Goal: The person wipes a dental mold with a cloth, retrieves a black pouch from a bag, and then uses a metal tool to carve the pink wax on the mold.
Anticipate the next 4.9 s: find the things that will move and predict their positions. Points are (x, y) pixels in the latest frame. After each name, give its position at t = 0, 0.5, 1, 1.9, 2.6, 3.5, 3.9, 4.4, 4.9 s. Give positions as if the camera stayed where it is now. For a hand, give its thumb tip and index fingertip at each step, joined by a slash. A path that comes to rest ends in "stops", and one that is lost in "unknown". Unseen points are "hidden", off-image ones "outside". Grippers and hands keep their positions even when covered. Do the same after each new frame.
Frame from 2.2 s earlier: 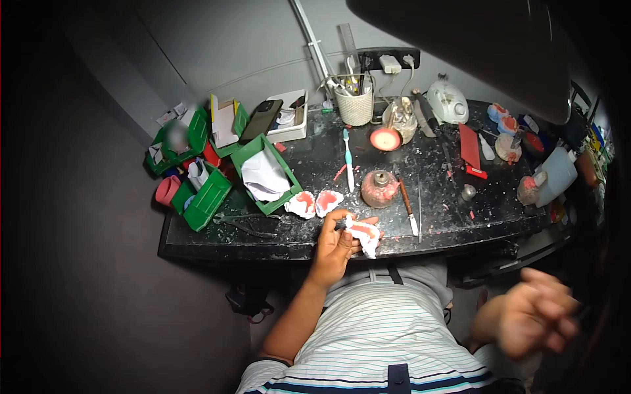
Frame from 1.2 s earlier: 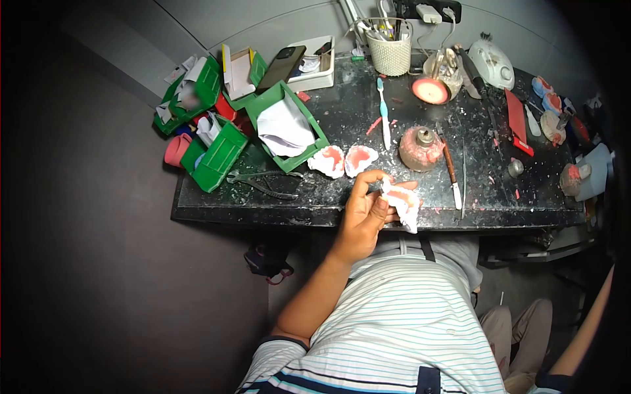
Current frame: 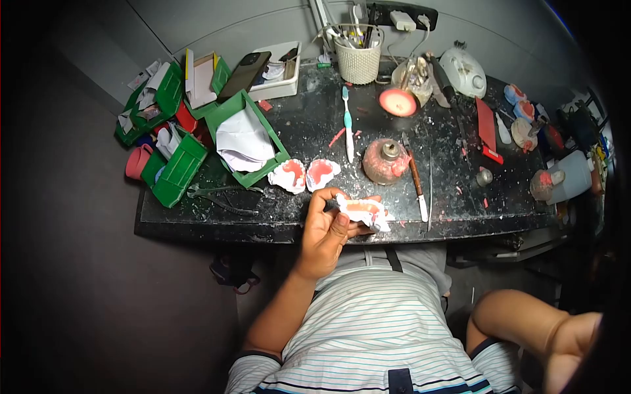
white dental mold with pink wax and teeth: (366, 215) (366, 213) (365, 213) (363, 214) (361, 214) (373, 241) (396, 267) (388, 254) (388, 254)
flat metal carving tool: (335, 204) (334, 206) (333, 207) (334, 208) (329, 210) (480, 285) (478, 309) (455, 329) (457, 326)
white swing-arm desk lamp: (320, 18) (320, 18) outside hidden hidden outside stops

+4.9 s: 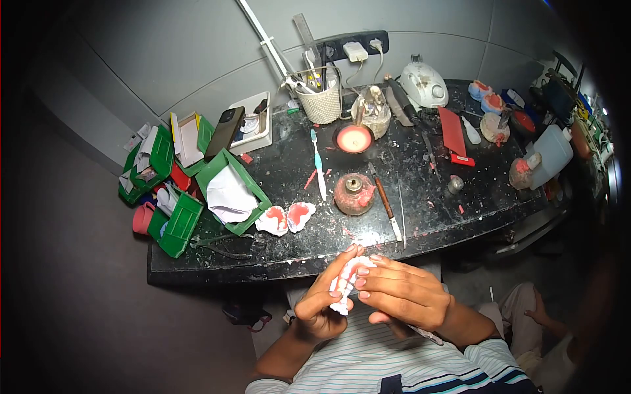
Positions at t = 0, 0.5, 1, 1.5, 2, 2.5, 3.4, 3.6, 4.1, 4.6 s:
white dental mold with pink wax and teeth: (348, 278) (347, 278) (348, 277) (338, 290) (340, 291) (339, 291) (335, 285) (331, 279) stops
flat metal carving tool: (422, 332) (424, 331) (425, 325) (410, 280) (406, 282) (404, 281) (403, 280) (404, 280) (401, 281) (398, 284)
left hand: (359, 302)/(333, 289) (358, 302)/(332, 289) (355, 296)/(332, 284) (317, 280)/(327, 249) (320, 279)/(328, 252) (319, 279)/(329, 251) (317, 272)/(329, 247) (314, 262)/(337, 248) (320, 259)/(343, 250) (318, 261)/(342, 252)
right hand: (366, 321)/(367, 294) (369, 312)/(367, 291) (373, 303)/(370, 286) (375, 280)/(365, 272) (370, 282)/(359, 274) (370, 281)/(360, 274) (368, 282)/(360, 275) (369, 280)/(363, 271) (365, 286)/(357, 278) (364, 288)/(356, 280)

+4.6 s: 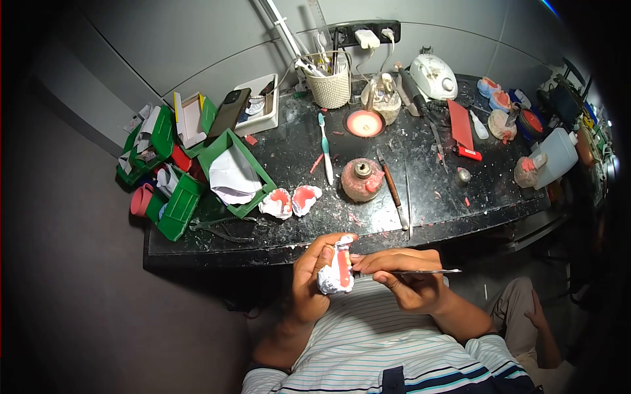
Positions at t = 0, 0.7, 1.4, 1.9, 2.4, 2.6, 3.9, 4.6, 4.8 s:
white dental mold with pink wax and teeth: (338, 268) (338, 266) (316, 223) (321, 229) (325, 232) (325, 232) (348, 255) (344, 259) (343, 259)
flat metal carving tool: (408, 272) (409, 269) hidden hidden hidden hidden (424, 283) stops
white swing-arm desk lamp: (283, 30) (283, 30) (283, 30) hidden outside outside (282, 26) stops
left hand: (326, 246)/(350, 237) (326, 246)/(348, 237) (300, 213)/(315, 198) (302, 215)/(316, 201) (306, 217)/(320, 203) (305, 217)/(321, 203) (336, 228)/(361, 226) (331, 234)/(357, 231) (330, 234)/(355, 231)

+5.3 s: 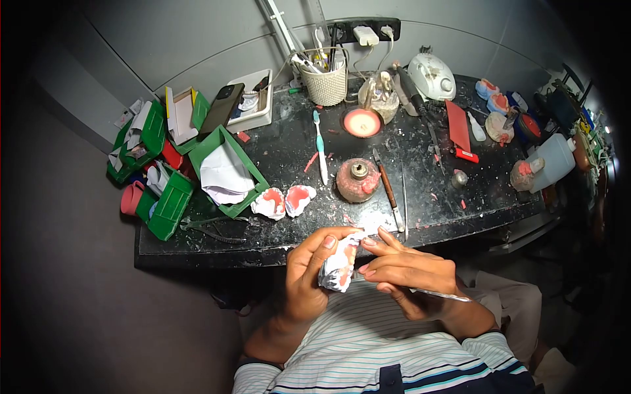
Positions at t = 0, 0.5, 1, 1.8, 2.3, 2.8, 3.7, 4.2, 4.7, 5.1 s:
white dental mold with pink wax and teeth: (339, 263) (351, 258) (367, 297) (365, 266) (418, 256) (435, 243) (429, 241) (425, 243) (405, 247) (381, 245)
flat metal carving tool: (420, 291) (468, 252) (434, 308) (444, 313) (460, 249) (475, 242) (469, 239) (465, 240) (451, 249) (421, 267)
left hand: (328, 239)/(353, 234) (333, 250)/(337, 215) (349, 300)/(334, 275) (353, 282)/(338, 264) (292, 143)/(263, 100) (240, 103)/(218, 89) (240, 98)/(214, 85) (235, 98)/(216, 86) (321, 154)/(311, 140) (381, 267)/(377, 222)
right hand: (376, 285)/(368, 276) (432, 270)/(422, 245) (413, 300)/(396, 277) (398, 289)/(393, 262) (434, 241)/(425, 227) (450, 230)/(442, 218) (443, 228)/(435, 217) (440, 230)/(432, 219) (424, 237)/(417, 222) (390, 264)/(386, 239)

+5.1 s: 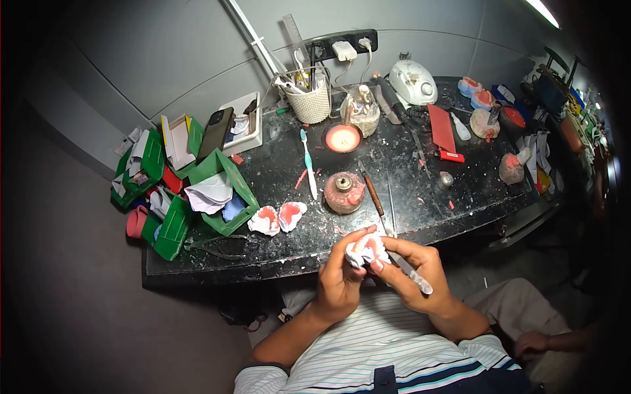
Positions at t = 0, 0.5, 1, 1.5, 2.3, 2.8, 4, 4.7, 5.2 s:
white dental mold with pink wax and teeth: (366, 251) (350, 267) (348, 270) (349, 271) (347, 270) (347, 270) (347, 270) (338, 264) (342, 268)
flat metal carving tool: (406, 269) (422, 274) (412, 269) (410, 269) (408, 271) (408, 270) (407, 271) (427, 259) (401, 293)
left hand: (364, 272)/(361, 230) (331, 245)/(351, 239) (333, 249)/(349, 242) (335, 252)/(347, 241) (332, 250)/(346, 244) (330, 249)/(346, 244) (329, 251)/(345, 245) (321, 240)/(348, 245) (318, 255)/(335, 246)
right hand: (375, 269)/(371, 246) (390, 268)/(380, 251) (383, 270)/(374, 263) (381, 269)/(373, 263) (379, 270)/(372, 263) (378, 270)/(372, 263) (376, 270)/(371, 263) (395, 263)/(392, 253) (375, 277)/(369, 264)

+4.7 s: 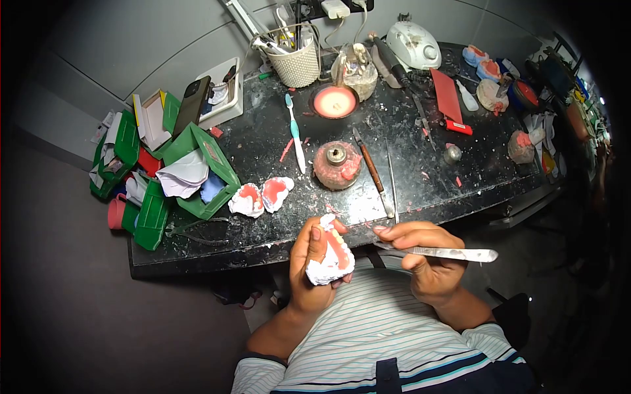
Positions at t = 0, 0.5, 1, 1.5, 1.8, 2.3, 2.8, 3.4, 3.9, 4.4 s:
flat metal carving tool: (439, 253) (407, 293) (407, 302) (407, 301) (408, 297) (407, 287) (416, 276) (401, 284) stops
left hand: (310, 227)/(343, 231) (307, 247)/(328, 232) (309, 250)/(331, 235) (307, 248)/(329, 233) (307, 246)/(328, 234) (308, 237)/(334, 229) (325, 225)/(356, 225) stops
right hand: (401, 258)/(396, 243) (376, 272)/(370, 258) (366, 278)/(363, 263) (367, 276)/(364, 262) (372, 270)/(364, 261) (372, 271)/(367, 258) (382, 271)/(376, 261) (368, 279)/(363, 270) stops

